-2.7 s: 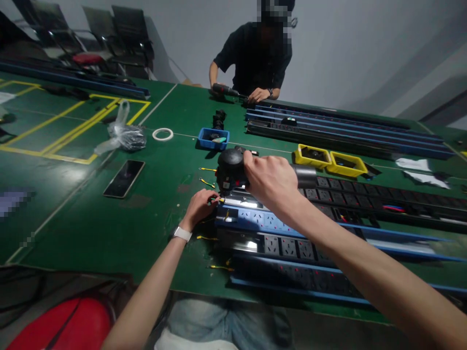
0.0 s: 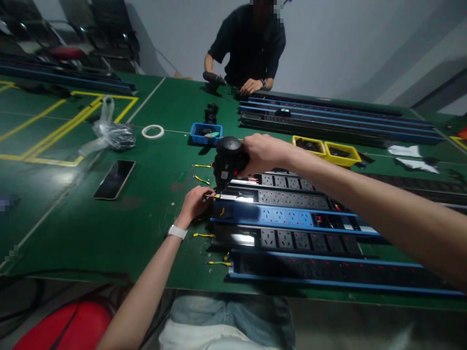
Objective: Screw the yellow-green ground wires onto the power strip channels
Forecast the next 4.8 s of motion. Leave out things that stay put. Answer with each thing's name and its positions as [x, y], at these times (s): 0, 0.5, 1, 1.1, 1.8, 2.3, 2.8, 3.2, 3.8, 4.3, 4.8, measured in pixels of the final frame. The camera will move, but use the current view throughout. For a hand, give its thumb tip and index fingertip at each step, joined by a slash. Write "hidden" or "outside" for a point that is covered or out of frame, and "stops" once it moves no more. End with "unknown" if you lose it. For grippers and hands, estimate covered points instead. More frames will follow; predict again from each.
black cordless drill: [233, 159] [231, 167] [225, 168] [228, 169] [234, 165] stops
right hand: [241, 176]/[242, 161] [236, 189]/[240, 172] [232, 186]/[237, 165] [235, 186]/[234, 157] [244, 177]/[241, 156] [244, 179]/[243, 160] [243, 178]/[238, 157] [243, 174]/[242, 156] [241, 170]/[241, 160] stops

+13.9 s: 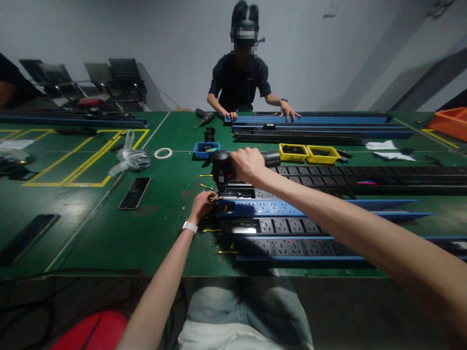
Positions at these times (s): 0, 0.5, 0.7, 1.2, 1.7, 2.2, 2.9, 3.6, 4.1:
black cordless drill: [228, 165] [229, 164] [229, 164] [228, 166] [230, 165] [231, 165] [231, 166] [231, 157] [278, 157]
right hand: [238, 172]/[236, 165] [237, 171]/[236, 165] [237, 171]/[236, 165] [237, 171]/[235, 164] [238, 172]/[236, 164] [240, 173]/[237, 165] [238, 172]/[233, 158] [237, 168]/[236, 156] [269, 169]/[274, 159]

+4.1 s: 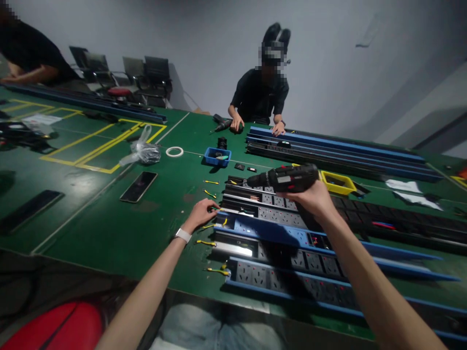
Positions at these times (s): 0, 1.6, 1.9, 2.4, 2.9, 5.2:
black cordless drill: [290, 181] hidden [282, 193] [279, 193] [282, 193] hidden
left hand: [218, 211]/[219, 209] [219, 210]/[219, 208] [220, 211]/[220, 209] [219, 210]/[220, 209] [221, 208]/[221, 209] [217, 196]/[217, 194]

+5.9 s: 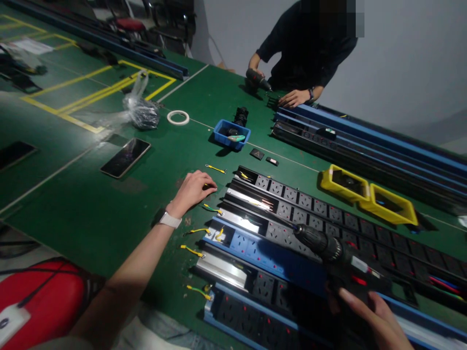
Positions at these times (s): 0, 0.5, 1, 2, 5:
black cordless drill: [350, 271] [337, 265] [335, 275] [345, 287] [304, 182]
yellow-green ground wire: [210, 186] [210, 186] [210, 186] [210, 186] [225, 194]
small silver screw: hidden [228, 204] [222, 222] [246, 254] [233, 194]
left hand: [216, 189]/[216, 188] [224, 206]/[226, 200] [219, 226]/[223, 218] [236, 275]/[239, 250] [227, 191]/[228, 191]
right hand: [338, 285]/[339, 292] [319, 286]/[321, 290] [310, 300]/[321, 290] [308, 294]/[317, 303] [291, 194]/[306, 186]

